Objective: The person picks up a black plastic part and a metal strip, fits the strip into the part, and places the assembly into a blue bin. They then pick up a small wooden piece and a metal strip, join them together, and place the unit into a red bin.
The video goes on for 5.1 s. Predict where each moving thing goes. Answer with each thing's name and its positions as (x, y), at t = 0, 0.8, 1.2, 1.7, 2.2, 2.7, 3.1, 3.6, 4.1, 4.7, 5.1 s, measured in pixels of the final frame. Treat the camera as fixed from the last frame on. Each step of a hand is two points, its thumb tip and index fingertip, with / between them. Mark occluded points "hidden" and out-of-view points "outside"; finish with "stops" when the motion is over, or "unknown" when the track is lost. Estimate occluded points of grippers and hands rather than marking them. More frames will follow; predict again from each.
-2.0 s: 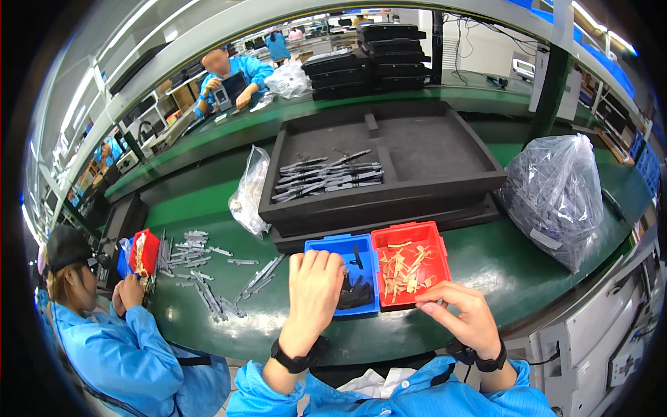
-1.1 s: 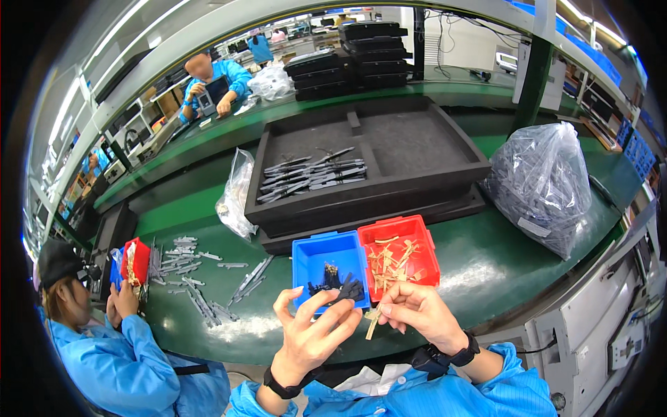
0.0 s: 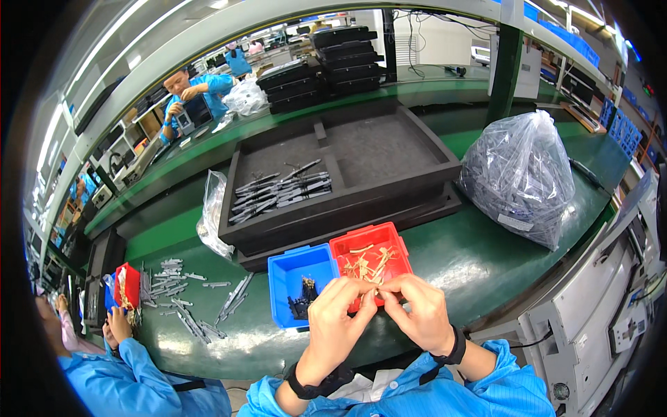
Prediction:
black flexible adhesive strip: (376, 295) (370, 303) (371, 308) (374, 323) (338, 287) (339, 316) (370, 315) (380, 312) (331, 330) (344, 343) (347, 333)
tan backing paper: (375, 294) (371, 302) (373, 312) (375, 328) (420, 288) hidden hidden hidden hidden hidden hidden
gray plastic bar: hidden hidden hidden hidden hidden hidden hidden hidden (314, 318) (333, 324) (340, 329)
left hand: (368, 294)/(369, 288) (363, 302)/(363, 296) (363, 304)/(360, 298) (368, 317)/(369, 312) (326, 281)/(327, 282) (333, 308)/(337, 310) (228, 292)/(227, 287) (233, 296)/(233, 290) (306, 322)/(308, 311) (328, 304)/(329, 286) (336, 308)/(339, 293)
right hand: (388, 296)/(389, 289) (381, 297)/(385, 291) (382, 294)/(378, 284) (385, 314)/(374, 308) (402, 291)/(397, 284) (348, 315)/(346, 317) (381, 318)/(383, 317) (390, 311)/(393, 310) (343, 337)/(341, 333) (351, 350)/(350, 349) (357, 332)/(361, 332)

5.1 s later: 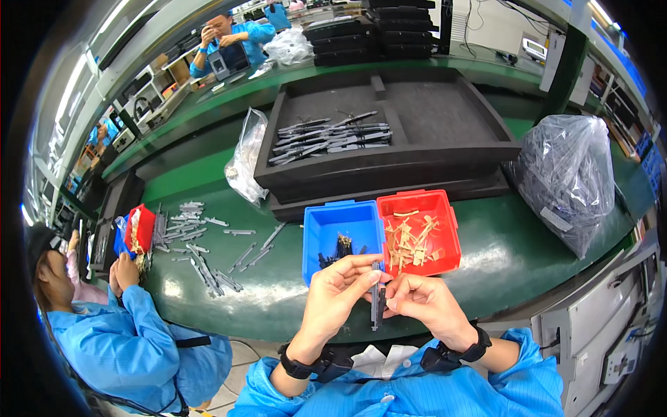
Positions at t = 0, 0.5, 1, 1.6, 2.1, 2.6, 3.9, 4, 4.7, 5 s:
left hand: (375, 273)/(379, 256) (378, 275)/(384, 258) (379, 276)/(384, 259) (380, 277)/(386, 259) (380, 277)/(385, 259) (380, 277)/(386, 258) (378, 303)/(383, 255) (378, 304)/(384, 255) (385, 305)/(388, 264) (386, 306)/(389, 265)
right hand: (392, 302)/(396, 303) (393, 300)/(395, 303) (397, 303)/(397, 307) (394, 302)/(393, 304) (394, 301)/(393, 304) (393, 301)/(392, 303) (396, 289)/(397, 283) (394, 290)/(396, 285) (394, 295)/(399, 290) (394, 294)/(399, 290)

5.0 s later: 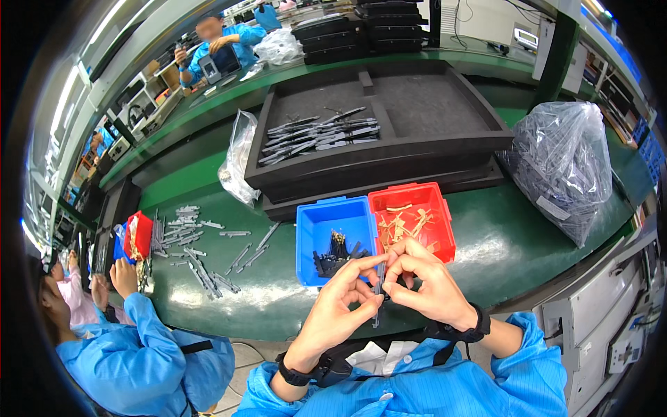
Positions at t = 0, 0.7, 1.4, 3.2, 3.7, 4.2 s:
black flexible adhesive strip: (381, 292) (372, 282) (375, 281) (375, 277) stops
gray plastic bar: (378, 293) (369, 282) (371, 280) (371, 275) stops
left hand: (383, 300)/(384, 259) (370, 267)/(363, 245) (372, 269)/(363, 245) (370, 265)/(357, 243) (365, 264)/(351, 241) (368, 268)/(358, 242)
right hand: (390, 289)/(395, 284) (396, 299)/(402, 296) (388, 297)/(397, 288) (387, 293)/(398, 270) (383, 295)/(393, 272) (380, 282)/(369, 290)

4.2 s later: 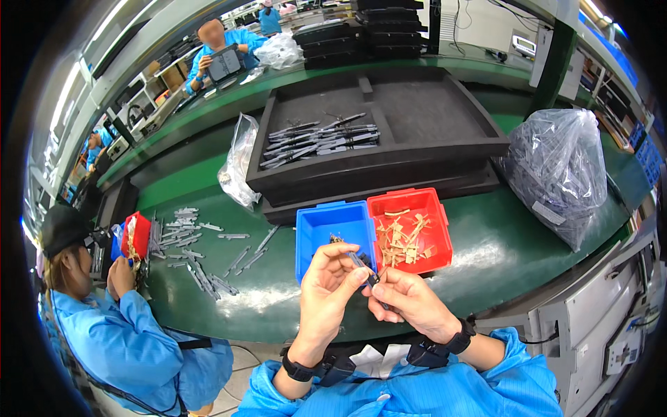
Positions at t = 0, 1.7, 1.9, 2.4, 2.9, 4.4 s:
black flexible adhesive strip: (371, 277) hidden (363, 260) stops
gray plastic bar: (368, 275) (350, 277) (361, 259) stops
left hand: (365, 271)/(354, 247) (353, 275)/(347, 261) (367, 285)/(357, 253) (356, 282)/(358, 278) (358, 283)/(358, 280) (358, 276)/(357, 273)

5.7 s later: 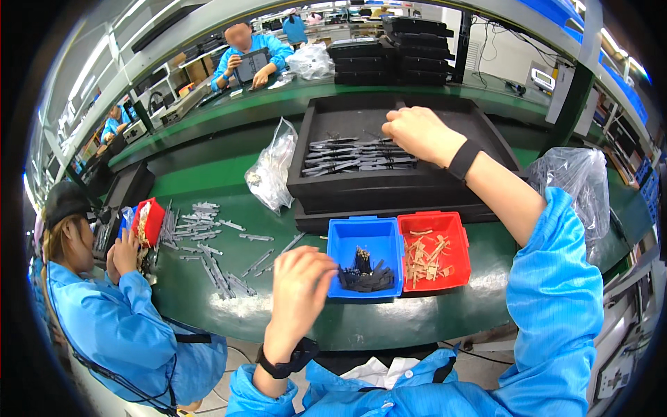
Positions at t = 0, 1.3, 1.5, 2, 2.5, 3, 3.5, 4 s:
black flexible adhesive strip: hidden hidden hidden hidden (393, 282) (407, 295) (408, 295) (418, 291)
left hand: (330, 275)/(332, 268) (339, 280)/(351, 269) (338, 275)/(347, 271) (344, 273)/(345, 269) (381, 282)/(386, 282) (404, 300)/(403, 304) (403, 302)/(401, 303) (407, 293)/(409, 286)
right hand: (396, 133)/(396, 134) (430, 310)/(429, 301) (432, 309)/(430, 301) (432, 309)/(429, 301) (415, 297)/(414, 284) (414, 297)/(413, 294) (417, 296)/(415, 292) (424, 297)/(427, 290)

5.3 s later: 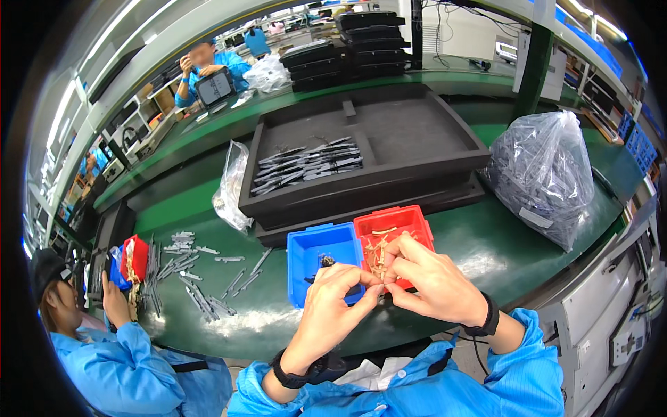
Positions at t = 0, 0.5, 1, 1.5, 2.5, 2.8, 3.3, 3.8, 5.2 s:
black flexible adhesive strip: (382, 294) (371, 306) (369, 300) (352, 292) (386, 298) (381, 280) (379, 280) (366, 305) (365, 311)
tan backing paper: (384, 293) (375, 309) (368, 312) (392, 259) hidden hidden hidden hidden hidden
gray plastic bar: (261, 261) (261, 261) (261, 261) (261, 261) (261, 261) (263, 251) (294, 271) (345, 300) (358, 313)
left hand: (375, 289)/(372, 285) (368, 293)/(365, 291) (371, 295)/(369, 294) (346, 275)/(351, 278) (253, 264)/(250, 260) (256, 266)/(256, 261) (230, 266)/(233, 260) (345, 307)/(349, 302) (356, 312)/(358, 306)
right hand: (394, 289)/(398, 278) (385, 294)/(382, 284) (388, 304)/(381, 296) (402, 272)/(397, 260) (392, 290)/(392, 288) (387, 280)/(388, 281) (390, 282)/(392, 281) (374, 306)/(379, 306) (372, 311)/(378, 311)

